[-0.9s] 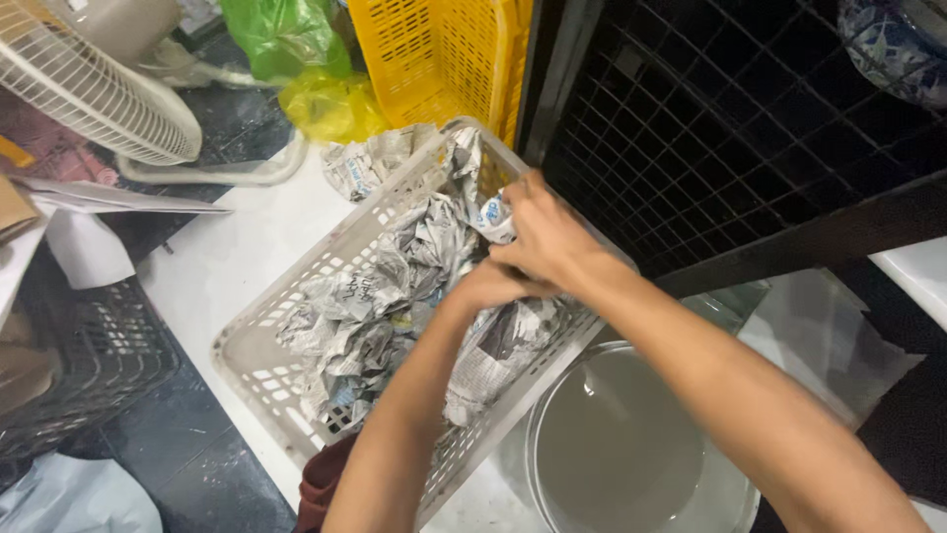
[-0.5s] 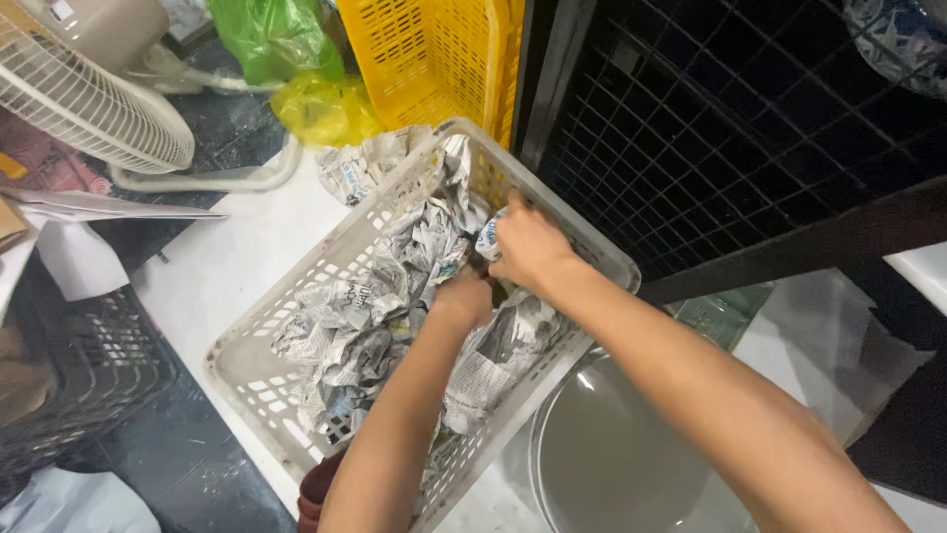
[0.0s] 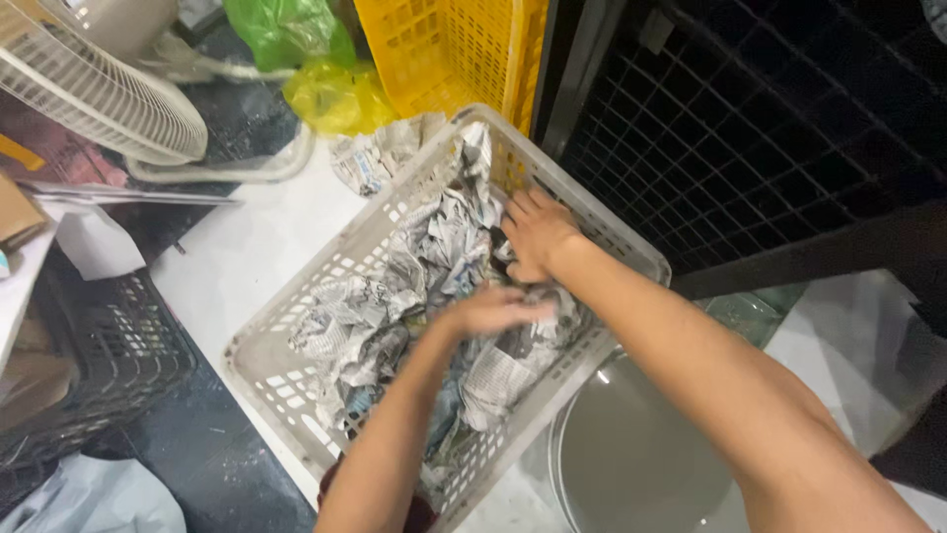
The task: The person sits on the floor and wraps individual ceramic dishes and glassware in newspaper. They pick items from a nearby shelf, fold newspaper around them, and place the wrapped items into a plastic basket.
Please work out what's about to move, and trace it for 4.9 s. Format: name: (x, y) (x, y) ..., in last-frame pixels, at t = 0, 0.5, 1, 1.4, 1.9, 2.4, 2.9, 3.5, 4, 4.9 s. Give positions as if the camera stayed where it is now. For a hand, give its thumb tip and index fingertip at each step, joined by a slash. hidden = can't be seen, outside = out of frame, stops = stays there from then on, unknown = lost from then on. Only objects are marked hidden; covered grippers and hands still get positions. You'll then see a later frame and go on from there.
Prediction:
large crumpled newspaper sheet with red and blue print: (450, 241) (450, 241) (450, 241) (467, 263) (462, 300) (489, 361) (688, 259) (574, 422) (593, 397) (514, 349)
small newspaper-wrapped bundle: (511, 246) (570, 254) (575, 264) stops
left hand: (539, 310)/(523, 302) (545, 326)/(513, 299) (527, 324)/(513, 297) (479, 294)/(492, 298) (454, 304)/(453, 306) (453, 321)/(435, 325) (576, 362)/(543, 246) (506, 390)/(501, 356) (479, 440)/(407, 332) (473, 431)/(444, 377)
right hand: (515, 275)/(515, 222) (514, 251)/(511, 238) (469, 254)/(499, 248) (523, 254)/(512, 268) (506, 332)/(501, 339) (494, 357)/(512, 251) (595, 283)/(612, 262) (576, 419)/(634, 343) (657, 387)/(662, 343) (674, 377)/(671, 347)

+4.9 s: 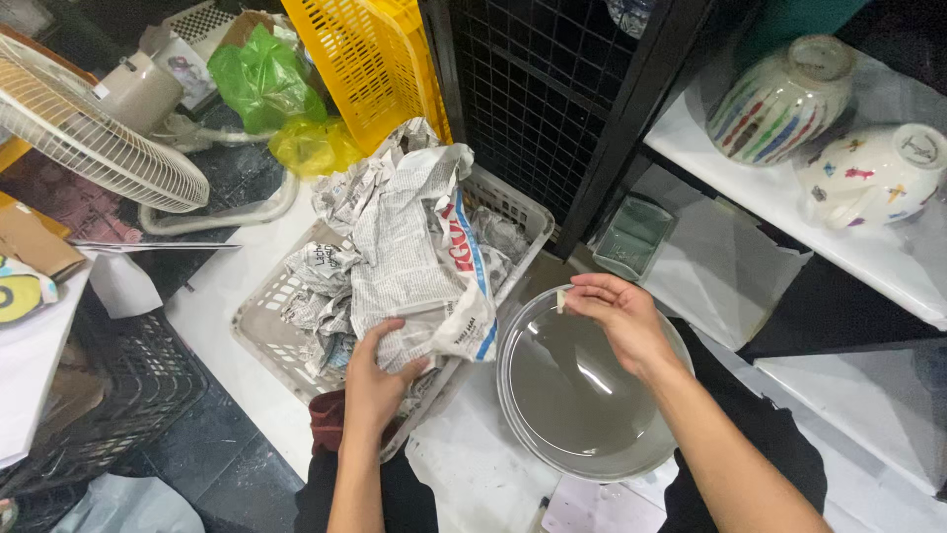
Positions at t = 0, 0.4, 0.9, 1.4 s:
large crumpled newspaper sheet with red and blue print: (419, 255) (416, 261) (421, 264) (453, 260)
left hand: (427, 362)/(400, 323) (417, 365)/(401, 319) (424, 365)/(411, 318) (459, 367)/(438, 317)
right hand: (574, 300)/(572, 281) (526, 250)/(532, 239) (533, 267)/(521, 257) (520, 326)/(526, 314)

